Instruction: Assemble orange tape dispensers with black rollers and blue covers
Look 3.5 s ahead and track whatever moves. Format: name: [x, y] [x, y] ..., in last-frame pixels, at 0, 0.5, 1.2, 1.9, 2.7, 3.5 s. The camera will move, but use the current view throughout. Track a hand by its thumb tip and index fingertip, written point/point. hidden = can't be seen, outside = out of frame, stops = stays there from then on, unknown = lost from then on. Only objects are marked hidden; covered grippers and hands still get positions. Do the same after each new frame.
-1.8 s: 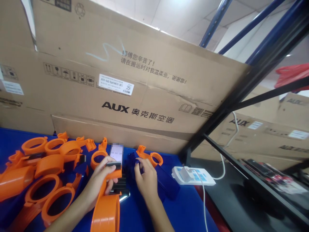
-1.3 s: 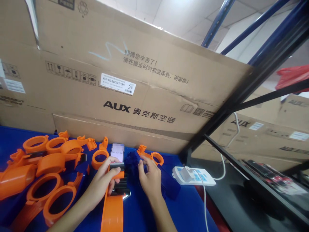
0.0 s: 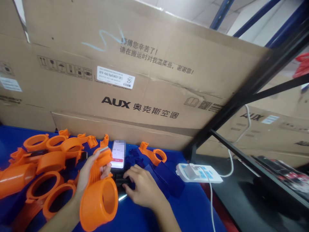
orange tape dispenser body: [98, 192] [103, 198] [111, 208] [90, 192] [96, 194] [133, 202]
right hand: [128, 184]/[125, 182] [128, 178]/[126, 176] [129, 168]/[130, 173] [125, 186]/[127, 190] [113, 203]/[118, 206] [133, 169]/[134, 169]

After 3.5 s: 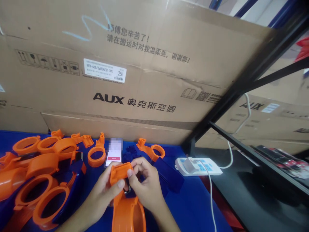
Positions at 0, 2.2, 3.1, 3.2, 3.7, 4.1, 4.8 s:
orange tape dispenser body: [127, 203] [43, 210] stops
orange tape dispenser body: [55, 202] [79, 202] [111, 205] [107, 205] [108, 204] [113, 203] [110, 205]
black roller: hidden hidden [115, 157] [110, 161] [111, 163] [111, 161] [109, 162]
blue plastic cover: hidden [106, 188] [117, 177] [112, 179] [112, 179] [116, 178] [116, 178]
right hand: [128, 168]/[130, 168] [111, 177]/[105, 173] [118, 168]/[116, 174] [115, 170]/[119, 180] [118, 171]/[124, 181] [122, 169]/[124, 180] [122, 169]/[126, 182]

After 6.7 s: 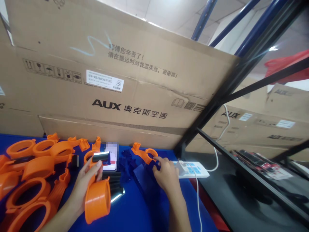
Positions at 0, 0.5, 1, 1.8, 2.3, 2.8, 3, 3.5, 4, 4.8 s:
orange tape dispenser body: [97, 193] [102, 198] [102, 204] [103, 205] [105, 207] [97, 202] [100, 204] [101, 205] [97, 206] [96, 209]
black roller: [100, 157] [109, 163] [110, 168] [110, 169] [110, 170] [107, 167] [106, 166] [108, 168] [108, 167] [108, 170]
small blue side clip: [108, 159] [117, 166] [118, 170] [118, 171] [119, 172] [111, 168] [114, 169] [114, 171] [114, 170] [124, 172]
left hand: [102, 162]/[98, 163] [110, 167]/[109, 164] [110, 167]/[108, 175] [110, 168]/[107, 175] [110, 171]/[108, 177] unknown
right hand: [157, 165]/[154, 157] [124, 168]/[124, 155] [115, 178]/[116, 164] [115, 179]/[116, 163] [118, 179]/[116, 163] [114, 179]/[111, 162] [114, 180]/[113, 161] [114, 184]/[114, 162] [113, 180]/[114, 159] [125, 171]/[119, 166]

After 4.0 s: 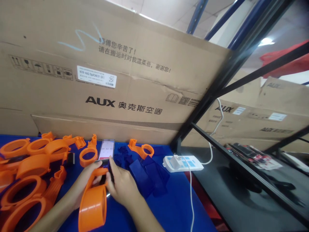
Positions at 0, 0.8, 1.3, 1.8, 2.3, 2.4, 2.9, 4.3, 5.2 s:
orange tape dispenser body: [93, 200] [91, 202] [95, 198] [100, 199] [73, 193] [68, 194] [73, 194] [76, 191] [79, 191]
black roller: [103, 163] [103, 166] [100, 162] [106, 165] [119, 157] [115, 164] [104, 177] hidden hidden
small blue side clip: [110, 166] [118, 166] [136, 156] hidden hidden hidden hidden hidden hidden
left hand: [102, 162]/[96, 180] [102, 163]/[95, 181] [101, 161]/[96, 177] [107, 165]/[108, 167] [74, 152]/[81, 161] [68, 153]/[77, 156] [73, 152]/[81, 155] [73, 156]/[74, 167] [74, 156]/[76, 169]
right hand: [108, 175]/[109, 154] [119, 166]/[113, 162] [133, 153]/[132, 149] [110, 173]/[107, 161] [121, 162]/[119, 157] [116, 167]/[115, 163] [102, 181]/[100, 173] [117, 198]/[116, 200] [122, 191]/[119, 195]

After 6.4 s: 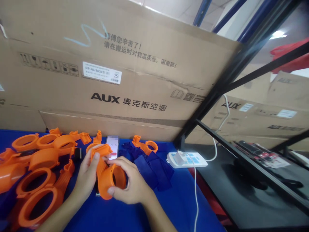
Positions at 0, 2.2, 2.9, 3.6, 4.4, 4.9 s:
orange tape dispenser body: [107, 174] [37, 178] stops
orange tape dispenser body: [33, 187] [94, 204] [115, 159] [109, 167] [108, 188] [104, 191]
black roller: hidden outside [96, 152] [100, 136] [114, 153] [113, 155]
blue plastic cover: hidden outside [105, 169] [105, 151] [114, 168] [114, 171]
left hand: [99, 151]/[100, 144] outside [82, 152]/[100, 145] [98, 156]/[104, 147] [111, 155]/[114, 153] [110, 155]/[116, 153]
right hand: [108, 191]/[110, 162] [114, 182]/[110, 163] [124, 154]/[125, 146] [114, 204]/[116, 163] [120, 162]/[124, 171] [120, 164]/[113, 169]

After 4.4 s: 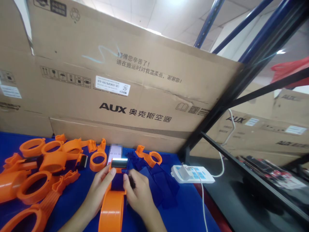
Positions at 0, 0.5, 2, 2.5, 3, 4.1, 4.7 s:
orange tape dispenser body: [112, 202] [108, 206] [95, 207] hidden hidden [112, 208] [109, 207]
black roller: [119, 164] [118, 166] [106, 162] hidden hidden [117, 170] [114, 168]
blue plastic cover: [118, 181] [119, 184] [148, 174] [146, 176] [145, 177] hidden hidden
left hand: [116, 167]/[119, 164] [116, 166]/[121, 164] [100, 163]/[107, 161] unknown
right hand: [125, 174]/[128, 184] [126, 177]/[117, 182] [154, 167]/[152, 167] [148, 172]/[145, 163] [147, 173]/[143, 168] [124, 180]/[122, 170] [122, 179]/[120, 167]

